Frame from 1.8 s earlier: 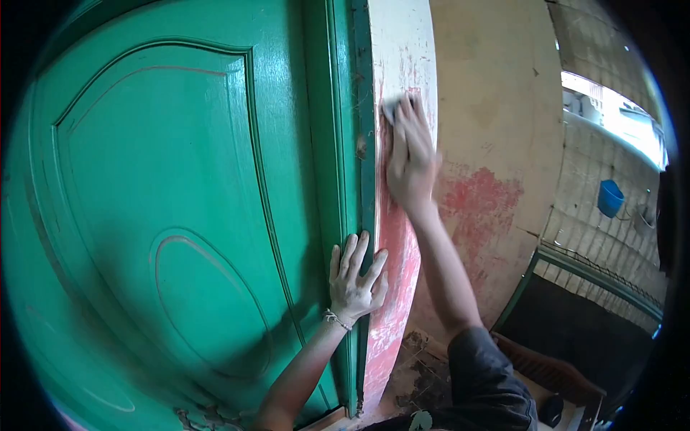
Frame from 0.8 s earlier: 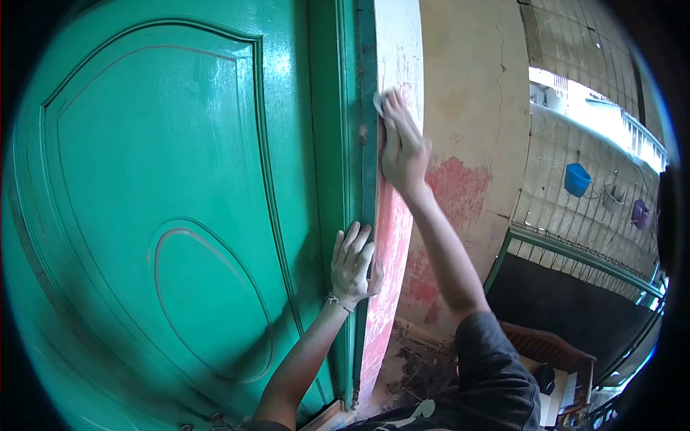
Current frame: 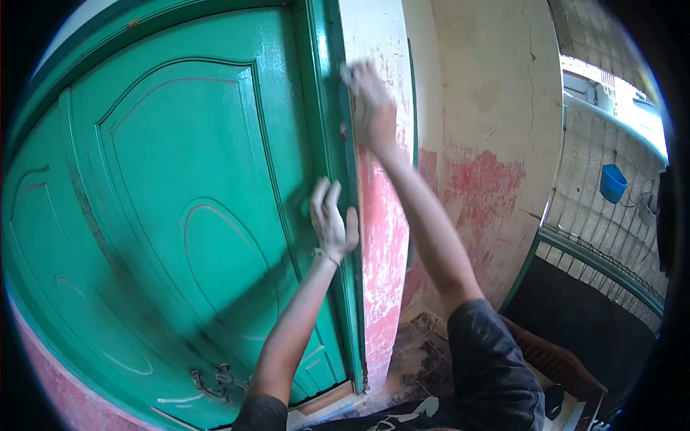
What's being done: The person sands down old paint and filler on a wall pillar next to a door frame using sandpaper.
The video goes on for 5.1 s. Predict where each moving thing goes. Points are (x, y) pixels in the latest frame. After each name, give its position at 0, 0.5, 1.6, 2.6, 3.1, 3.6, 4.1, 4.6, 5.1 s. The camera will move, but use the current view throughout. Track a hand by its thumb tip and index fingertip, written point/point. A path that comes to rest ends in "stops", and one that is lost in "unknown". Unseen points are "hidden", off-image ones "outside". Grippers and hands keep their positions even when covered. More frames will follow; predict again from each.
folded gray sandpaper: (350, 73) (348, 26) (338, 59) (332, 42) (337, 60) (339, 86) (340, 59) hidden hidden
left hand: (354, 208)/(334, 182) (352, 186)/(325, 159) (361, 190)/(336, 156) (360, 192)/(351, 161) (364, 196)/(353, 163) (365, 193)/(353, 161) (362, 193)/(350, 164) stops
right hand: (358, 90)/(353, 72) (351, 47)/(349, 33) (343, 74)/(339, 59) (341, 55)/(335, 39) (346, 74)/(341, 60) (346, 97)/(340, 82) (352, 71)/(344, 56) (356, 25)/(347, 17) (357, 25)/(349, 17)

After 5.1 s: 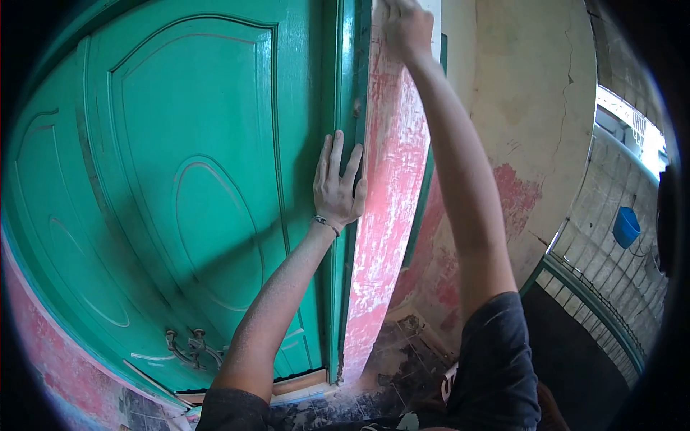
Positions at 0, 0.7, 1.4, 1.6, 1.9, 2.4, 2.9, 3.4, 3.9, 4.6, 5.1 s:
folded gray sandpaper: hidden hidden outside (370, 25) (363, 2) (367, 97) (367, 30) (364, 83) (356, 241) (348, 246) (355, 242)
left hand: (364, 175)/(359, 143) (365, 176)/(358, 145) (364, 176)/(358, 144) (361, 175)/(358, 145) (362, 175)/(358, 143) (364, 175)/(359, 143) (363, 176)/(356, 145) (359, 178)/(326, 141) (337, 180)/(318, 143) (328, 173)/(317, 148) (325, 171)/(318, 150)
right hand: (388, 0)/outside outside outside (382, 40)/(374, 19) (380, 14)/outside (381, 105)/(371, 83) (378, 49)/(370, 27) (375, 101)/(371, 79) (359, 250)/(358, 236) (356, 254)/(354, 239) (361, 251)/(359, 236)

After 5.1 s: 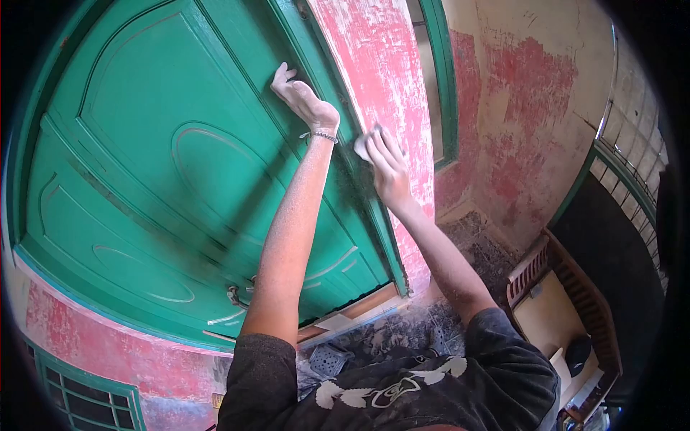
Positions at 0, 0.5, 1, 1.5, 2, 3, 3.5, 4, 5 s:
folded gray sandpaper: (365, 144) (355, 132) (467, 299) (483, 322) (460, 251) (408, 154) (405, 115) (396, 17) (406, 25)
left hand: (293, 82)/(289, 65) (297, 79)/(291, 62) (307, 68)/(294, 61) (326, 79)/(294, 63) (331, 90)/(302, 76) (335, 104)/(323, 86) (336, 108)/(328, 91) (335, 105)/(325, 88) (329, 92)/(300, 65)
right hand: (376, 152)/(367, 136) (368, 144)/(362, 123) (468, 298)/(459, 302) (495, 319)/(485, 312) (465, 249)/(451, 246) (408, 160)/(406, 146) (403, 130)/(399, 112) (403, 35)/(395, 15) (409, 42)/(408, 19)

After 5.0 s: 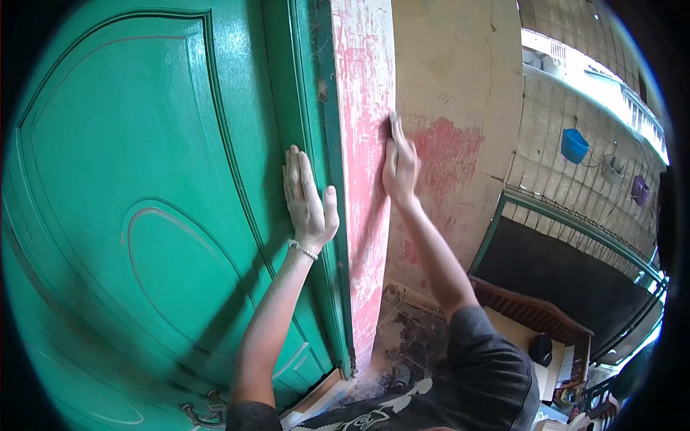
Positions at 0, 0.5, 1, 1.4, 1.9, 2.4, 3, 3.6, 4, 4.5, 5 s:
folded gray sandpaper: (392, 123) (388, 114) (397, 92) (394, 89) (393, 66) (394, 69) (384, 54) (387, 58) (375, 9) (371, 14) (360, 21)
left hand: (330, 185)/(300, 151) (324, 187)/(298, 155) (324, 187)/(298, 156) (326, 190)/(297, 158) (331, 189)/(298, 155) (333, 189)/(298, 156) (344, 199)/(300, 164) (353, 191)/(309, 164) (361, 193)/(307, 166) (382, 43)/outside outside
right hand: (393, 139)/(395, 117) (388, 125)/(389, 103) (399, 102)/(388, 110) (396, 105)/(394, 96) (397, 77)/(389, 81) (398, 85)/(390, 95) (392, 75)/(385, 57) (396, 78)/(386, 63) (380, 30)/(377, 13) (380, 29)/(376, 10) (372, 34)/(367, 15)

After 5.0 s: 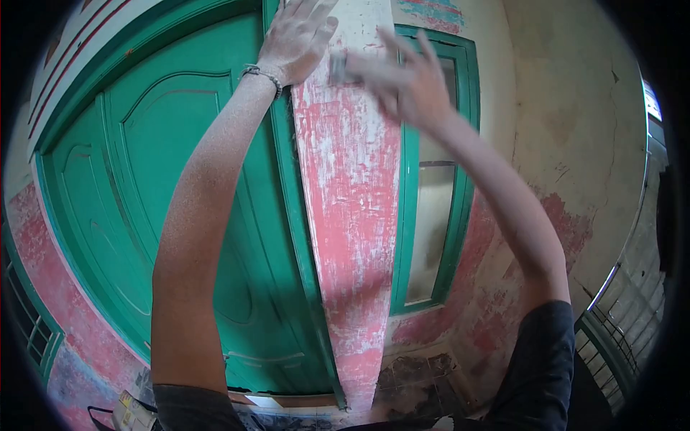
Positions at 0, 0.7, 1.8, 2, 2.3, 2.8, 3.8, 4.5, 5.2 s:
folded gray sandpaper: (343, 68) (342, 6) (316, 81) (312, 96) (321, 13) hidden hidden (295, 51) (326, 13)
left hand: (331, 21)/outside (310, 13)/outside (293, 46)/(280, 8) (277, 42)/(284, 8) (282, 41)/(283, 9) (293, 51)/(284, 11) (288, 50)/(284, 11) stops
right hand: (371, 79)/(346, 59) (357, 12)/outside (364, 15)/(350, 2) (332, 108)/(308, 93) (331, 24)/(313, 11) (361, 2)/outside (351, 1)/outside (341, 23)/(326, 8) (348, 15)/(330, 2)

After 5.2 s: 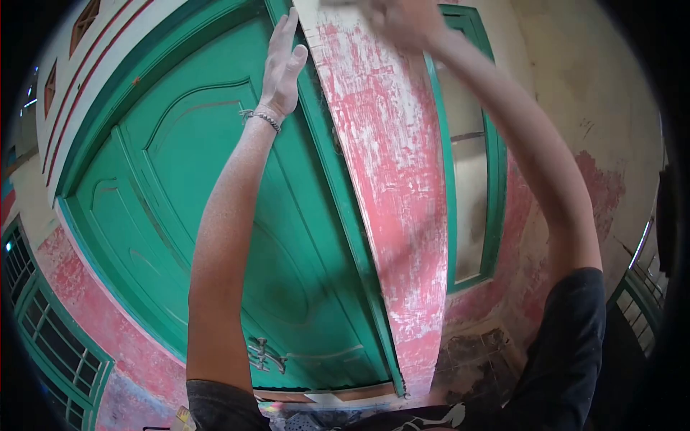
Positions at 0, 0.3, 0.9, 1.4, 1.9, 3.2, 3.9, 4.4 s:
folded gray sandpaper: (336, 3) (342, 12) (369, 240) (377, 227) (386, 212) (497, 355) (502, 342) (469, 336)
left hand: (307, 48)/(291, 10) (349, 127)/(314, 74) (380, 375)/(381, 368) (366, 372)/(360, 373) (381, 357)/(375, 355) (491, 357)/(477, 364) (489, 337)/(482, 334) (469, 330)/(470, 321)
right hand: (360, 3)/outside (364, 24)/(350, 4) (385, 248)/(364, 233) (353, 14)/(335, 7) (396, 211)/(372, 205) (501, 354)/(498, 354) (508, 340)/(507, 341) (471, 333)/(471, 330)

